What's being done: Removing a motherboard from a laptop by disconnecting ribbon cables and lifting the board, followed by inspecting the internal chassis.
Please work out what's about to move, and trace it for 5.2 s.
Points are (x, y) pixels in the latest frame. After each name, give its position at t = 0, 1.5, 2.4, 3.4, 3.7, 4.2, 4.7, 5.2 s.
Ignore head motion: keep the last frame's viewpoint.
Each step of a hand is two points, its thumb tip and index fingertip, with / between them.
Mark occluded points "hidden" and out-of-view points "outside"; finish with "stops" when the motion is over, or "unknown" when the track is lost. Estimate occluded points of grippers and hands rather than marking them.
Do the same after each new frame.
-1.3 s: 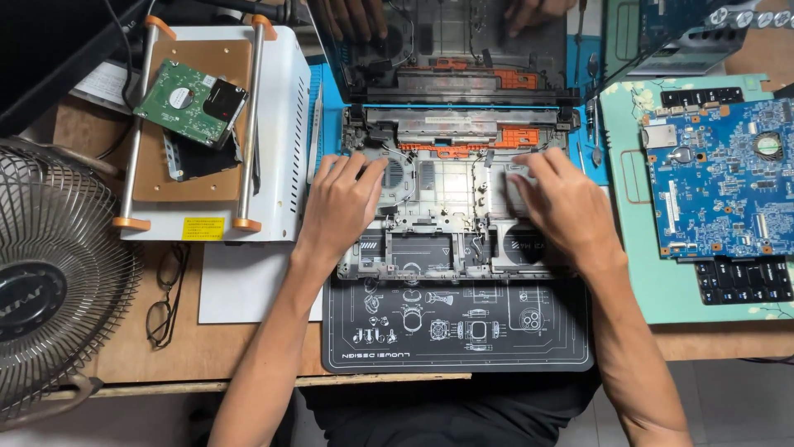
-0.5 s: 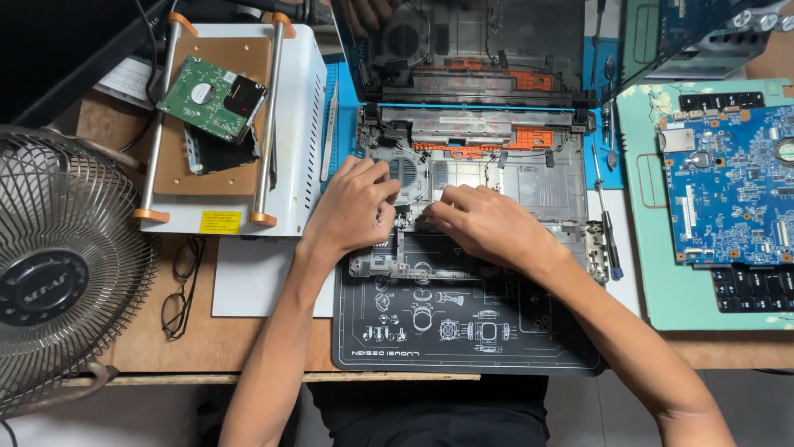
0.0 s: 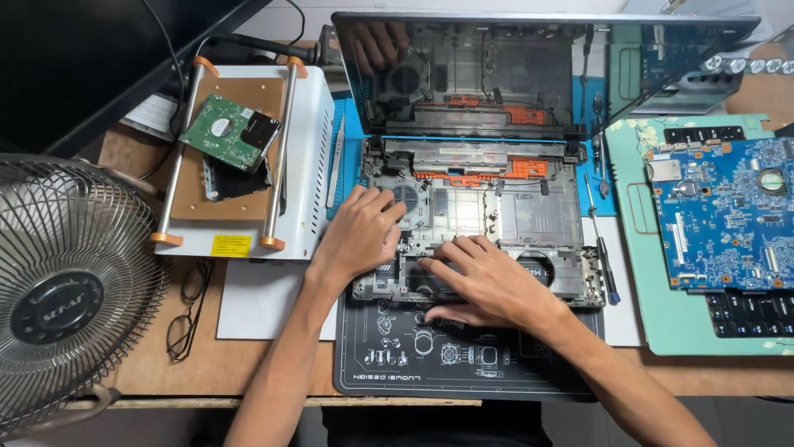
thin black wire: (488, 211) (488, 211) (488, 211) (488, 211) (488, 211) (499, 215) (499, 217) (515, 213)
left hand: (388, 221)/(401, 219) (401, 217)/(411, 212) (411, 222)/(419, 218) (440, 242)/(444, 238) (444, 250)/(449, 246) stops
right hand: (426, 321)/(431, 271) (467, 238)/(466, 220) (524, 203)/(520, 200) (498, 266)/(506, 266) (512, 232)/(517, 232) (484, 236)/(484, 235) (488, 229)/(484, 226) (502, 221)/(499, 221)

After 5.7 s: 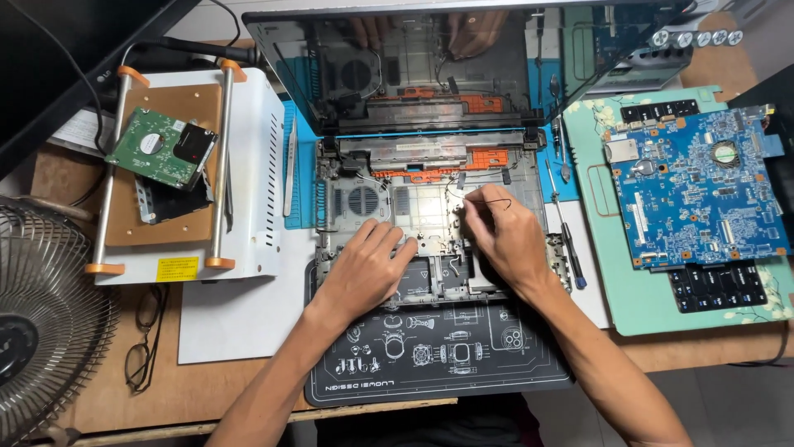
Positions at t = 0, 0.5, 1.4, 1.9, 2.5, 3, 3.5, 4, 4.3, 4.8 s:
thin black wire: (486, 202) (508, 183) (619, 164) (561, 158) (539, 178) (544, 185) (481, 179) stops
left hand: (403, 250)/(408, 247) (406, 250)/(412, 247) (405, 258)/(412, 246) (406, 257)/(410, 246) (404, 258)/(408, 246) (405, 254)/(409, 248) (403, 250)/(409, 245) (361, 220)/(374, 214) (349, 208)/(368, 206) (334, 211)/(357, 211)
right hand: (469, 208)/(470, 207) (484, 191)/(485, 192) (643, 173)/(648, 162) (536, 159)/(558, 137) (524, 166)/(534, 167) (544, 151)/(548, 153) (537, 210)/(513, 199) (410, 320)/(402, 290) (429, 302)/(416, 285) (432, 294)/(435, 274)

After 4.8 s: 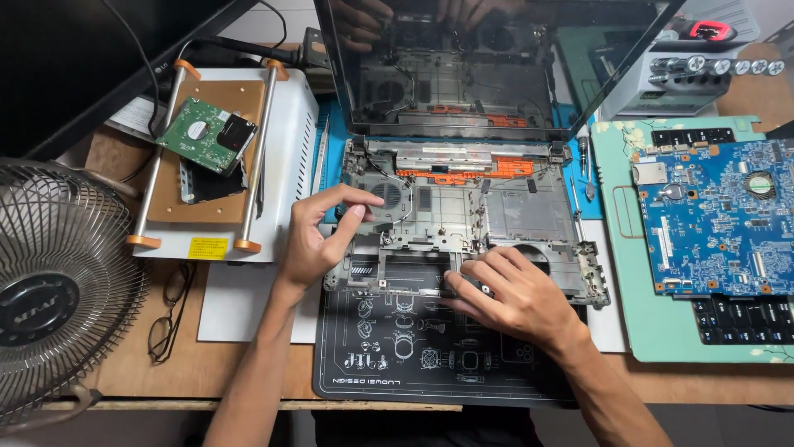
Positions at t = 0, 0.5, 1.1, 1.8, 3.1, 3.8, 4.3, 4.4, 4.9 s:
open Acer laptop chassis with screen: (457, 183) (457, 172) (462, 166) (459, 157) stops
thin white wire: (409, 205) (409, 205) hidden hidden (492, 182) (485, 182) (484, 185) (483, 185) (462, 179)
left hand: (362, 207)/(384, 209) (330, 204)/(360, 213) (343, 205)/(363, 193) (341, 162)/(361, 159) (341, 152)/(363, 148) stops
right hand: (448, 298)/(453, 278) (470, 269)/(473, 254) (474, 253)/(479, 226) (463, 222)/(456, 212) (493, 180)/(496, 176) (485, 184)/(486, 185) (481, 186)/(483, 186) (480, 187)/(481, 186) (465, 204)/(472, 184)

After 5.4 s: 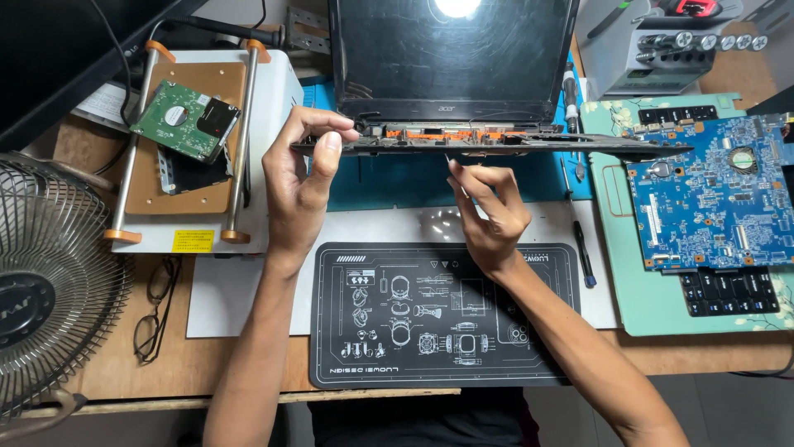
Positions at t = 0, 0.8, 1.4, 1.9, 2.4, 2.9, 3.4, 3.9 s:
thin white wire: (450, 164) (392, 183) (394, 173) (399, 169) (376, 191) (377, 187) (378, 188) (412, 254)
left hand: (334, 134)/(354, 129) (333, 133)/(353, 127) (333, 136)/(352, 128) (336, 136)/(353, 129) (334, 140)/(353, 132) (335, 139)/(352, 133) (337, 141)/(353, 132) (339, 167)/(357, 158)
right hand: (454, 176)/(453, 166) (406, 220)/(389, 211) (390, 244)/(401, 183) (407, 176)/(382, 185) (372, 180)/(357, 208) (378, 163)/(349, 183) (376, 161)/(348, 181) (377, 238)/(402, 178)

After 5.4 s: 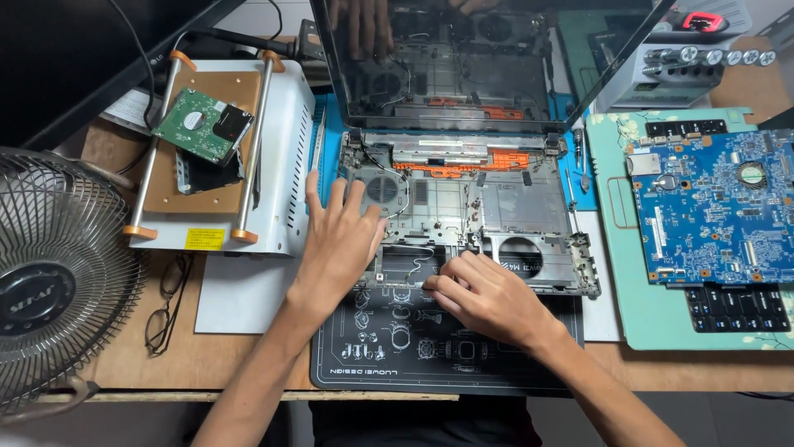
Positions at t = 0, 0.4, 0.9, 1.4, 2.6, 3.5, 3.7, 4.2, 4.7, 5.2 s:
thin white wire: (408, 255) (408, 255) (410, 257) (402, 254) (402, 196) (383, 202) stops
left hand: (379, 219)/(372, 217) (373, 229)/(379, 225) (380, 232)/(385, 227) (391, 229)/(379, 228) (391, 185)/(401, 177) (372, 191)/(386, 190) (373, 193)/(385, 192) (375, 197)/(385, 196) (374, 191)/(383, 181) (374, 196)/(381, 194)
right hand: (432, 288)/(435, 286) (431, 291)/(438, 290) (435, 294)/(432, 293) (427, 296)/(430, 296) (426, 293)/(429, 294) (382, 231)/(381, 222) (383, 231)/(383, 227) (378, 235)/(373, 229) (377, 224)/(375, 221) (379, 220)/(379, 221)

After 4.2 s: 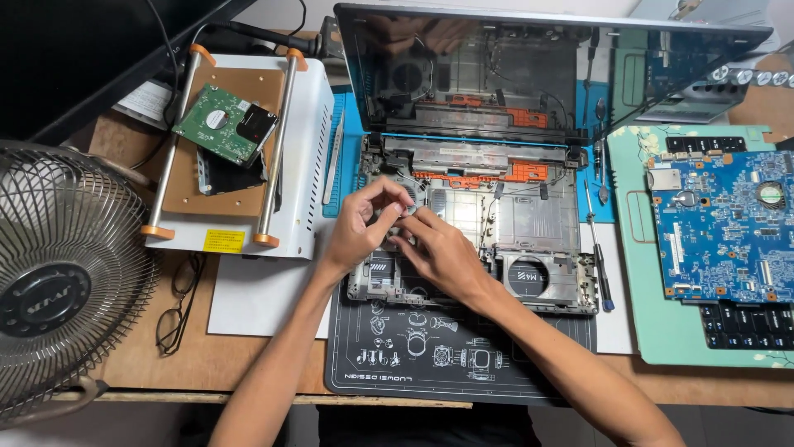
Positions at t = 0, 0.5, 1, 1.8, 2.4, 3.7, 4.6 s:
left hand: (403, 205)/(414, 205) (404, 200)/(412, 189) (402, 204)/(410, 202) (390, 246)/(384, 247) (392, 249)/(387, 246) (388, 252)/(383, 256) (406, 228)/(401, 219)
right hand: (400, 242)/(395, 236) (401, 232)/(399, 228) (404, 228)/(404, 229) (407, 229)/(407, 229) (410, 228)/(410, 228) (412, 225)/(415, 227) (398, 250)/(395, 246)

